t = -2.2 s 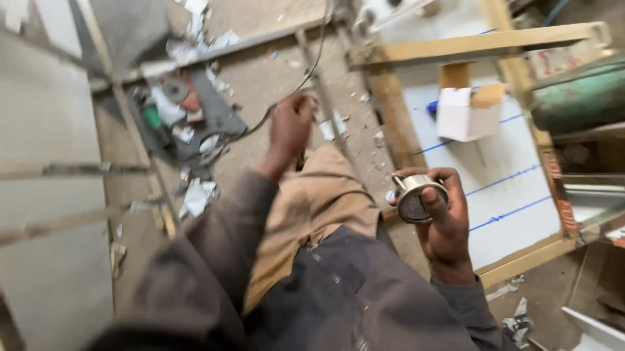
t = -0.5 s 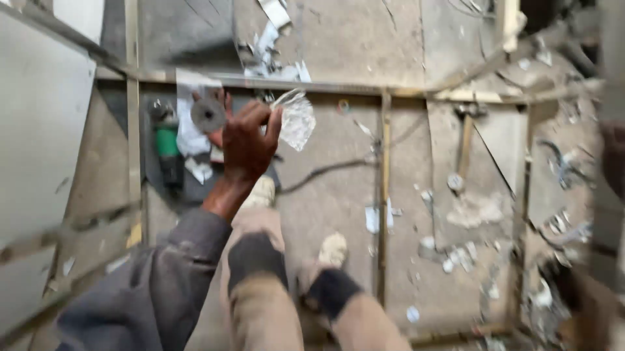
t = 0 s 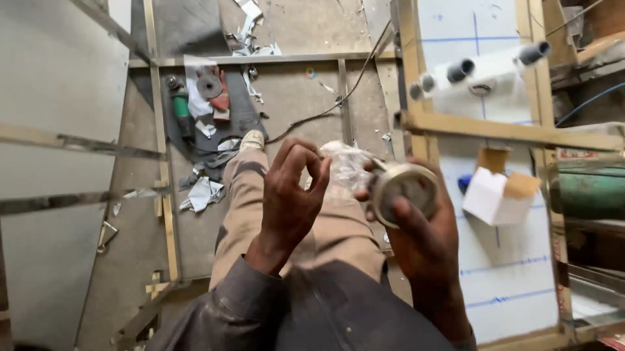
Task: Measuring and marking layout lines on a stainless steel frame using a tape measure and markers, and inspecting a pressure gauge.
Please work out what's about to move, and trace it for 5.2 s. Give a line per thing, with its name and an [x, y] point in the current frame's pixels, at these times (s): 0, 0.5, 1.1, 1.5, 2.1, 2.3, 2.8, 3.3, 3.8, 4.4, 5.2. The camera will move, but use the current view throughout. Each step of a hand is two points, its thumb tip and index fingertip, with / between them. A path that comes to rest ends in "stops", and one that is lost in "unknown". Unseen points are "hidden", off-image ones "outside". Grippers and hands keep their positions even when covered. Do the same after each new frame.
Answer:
round metal pressure gauge: [403, 193] outside [434, 344] [439, 319] [437, 317] [446, 309] [435, 306] [464, 288] [524, 287] [581, 303] [553, 289]
small clear plastic bag: [345, 168] [418, 275] [415, 307] [438, 332] [439, 313] [450, 310] [437, 300] [468, 283] [527, 278] [591, 299] [562, 285]
small white cardboard box: [498, 195] [498, 195] [498, 195] [498, 195] [498, 195] [498, 195] [498, 195] [498, 195] [498, 195] [512, 198] [488, 246]
left hand: [328, 158]/[314, 174] [399, 283]/[394, 251] [403, 304]/[400, 282] [441, 339]/[453, 337] [436, 335]/outside [444, 342]/outside [432, 301]/[439, 311] [511, 339]/[497, 273] [554, 281]/[500, 240] [545, 199]/[502, 167] [494, 241]/[502, 233]
right hand: [397, 203]/[401, 164] outside/[455, 300] outside/[427, 299] [443, 329]/[426, 294] [415, 343]/[445, 284] [428, 319]/[458, 295] [393, 331]/[432, 256] [504, 286]/[453, 268] [498, 308]/[535, 268] [614, 314]/[593, 290] [576, 292]/[570, 277]

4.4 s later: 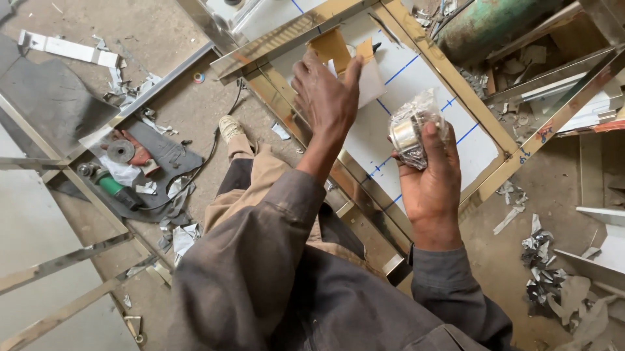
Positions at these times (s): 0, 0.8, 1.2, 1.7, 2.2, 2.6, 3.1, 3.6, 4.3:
round metal pressure gauge: [412, 137] [388, 141] [361, 144] [359, 147] [353, 149] [356, 148] [360, 147] hidden hidden
small clear plastic bag: [417, 127] [392, 132] [360, 136] [362, 140] [354, 144] [357, 144] [360, 144] hidden hidden
small white cardboard box: [357, 74] [362, 133] [369, 120] [366, 130] [364, 134] [367, 133] [371, 135] [369, 140] [365, 146]
left hand: [359, 58]/[316, 55] [347, 128]/[344, 116] [342, 137]/[336, 126] [340, 139]/[331, 128] [341, 140]/[332, 128] [343, 133]/[341, 130] [337, 138]/[340, 132] [360, 159]/[361, 146] [354, 171]/[351, 141]
right hand: [428, 130]/[424, 115] [400, 131]/[398, 118] [361, 140]/[366, 123] [359, 152]/[367, 133] [363, 157]/[357, 138] [369, 171]/[357, 163] [418, 161]/[415, 140] [388, 153]/[389, 144] [386, 150]/[377, 138]

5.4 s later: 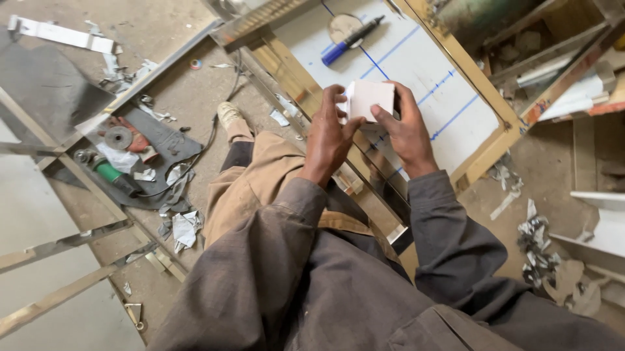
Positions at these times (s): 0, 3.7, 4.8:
small white cardboard box: [371, 102] [60, 113] [80, 112]
left hand: [364, 120]/[343, 92] outside [322, 70]/[324, 51]
right hand: [370, 108]/[387, 81] [248, 180]/[249, 180] [348, 106]/[343, 98]

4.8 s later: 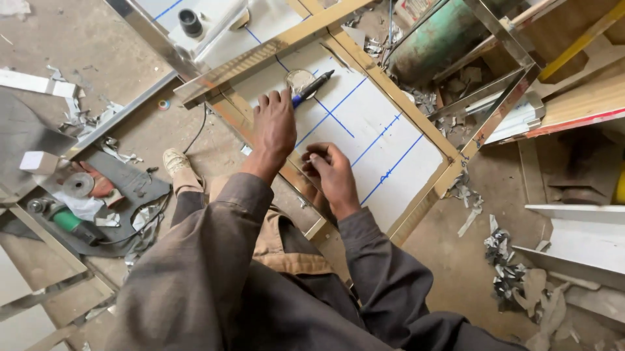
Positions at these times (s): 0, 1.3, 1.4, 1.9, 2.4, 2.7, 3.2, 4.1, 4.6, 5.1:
black marker with blue end: [311, 87] [335, 121] [325, 117] [345, 71] [335, 178] [311, 215] [357, 237] [359, 82] [330, 70] [303, 60]
blue marker cap: [296, 99] [310, 154] [302, 149] [317, 100] hidden hidden hidden [350, 122] [354, 120] [342, 64]
polished square steel tube: [278, 46] [278, 49] [288, 45] [327, 61] [364, 103] [365, 127] [376, 141] stops
left hand: [286, 121]/[287, 104] [236, 72]/[248, 56] [255, 68]/[249, 58] [310, 88]/[290, 92] [335, 141]/[325, 130] [335, 172]/[327, 160] [365, 162]/[354, 151] [355, 109]/[364, 112] [323, 83]/[325, 89] [285, 51]/[294, 67]
right hand: [311, 156]/[306, 148] [303, 125]/[298, 126] [293, 121]/[292, 124] [318, 72]/[314, 80] [315, 162]/[326, 167] [298, 197]/[300, 202] [340, 226]/[338, 225] [349, 123]/[332, 122] [342, 120]/[350, 125] [339, 82]/[339, 59]

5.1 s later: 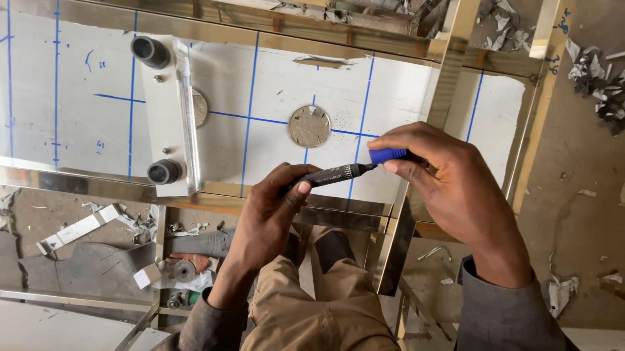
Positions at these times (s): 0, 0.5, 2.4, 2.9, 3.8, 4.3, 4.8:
black marker with blue end: [334, 175] [314, 178] [235, 106] [229, 101] [226, 118] stops
blue marker cap: [388, 155] [354, 170] [235, 81] [230, 79] stops
polished square steel tube: [435, 112] [435, 112] [435, 112] [435, 112] [435, 112] [435, 112] [433, 136]
short orange pencil: hidden hidden hidden hidden hidden [527, 258] [514, 189]
left hand: [308, 183]/[321, 174] [284, 188]/[290, 174] [244, 166]/[232, 144] [259, 156]/[253, 130] [315, 156]/[315, 145] [429, 153]/[423, 127] [472, 89]/[471, 59]
right hand: [392, 170]/[375, 144] [335, 178]/[325, 168] outside outside [317, 283]/[322, 282] [526, 266]/[515, 245] [516, 194]/[506, 193]

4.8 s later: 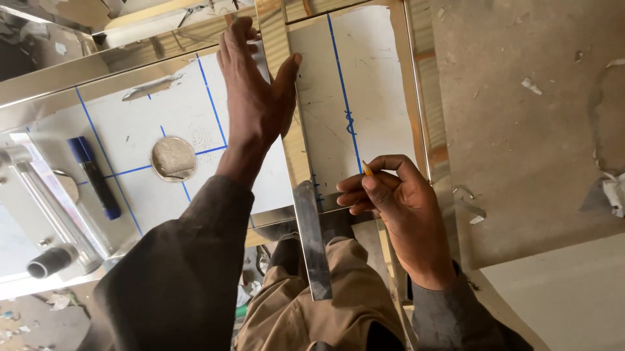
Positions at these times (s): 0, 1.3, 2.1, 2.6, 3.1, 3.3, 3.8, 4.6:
polished square steel tube: [290, 127] [268, 93] [284, 114] [285, 112] [292, 125] [291, 125] [289, 125] [294, 144]
short orange pencil: [368, 171] [329, 189] [338, 212] [339, 217] [345, 226] [344, 225] [344, 225] [337, 196]
left hand: [292, 60]/[258, 29] [274, 46]/[237, 15] [290, 61]/[264, 28] [297, 62]/[258, 10] [291, 66]/[251, 12] [290, 65]/[250, 11] [292, 60]/[250, 10] [291, 67]/[250, 12]
right hand: [366, 180]/[367, 176] [302, 237]/[320, 185] [313, 257]/[330, 207] [307, 253]/[330, 212] [312, 258]/[333, 224] [312, 259]/[333, 223] [312, 258]/[332, 223] [334, 208]/[338, 194]

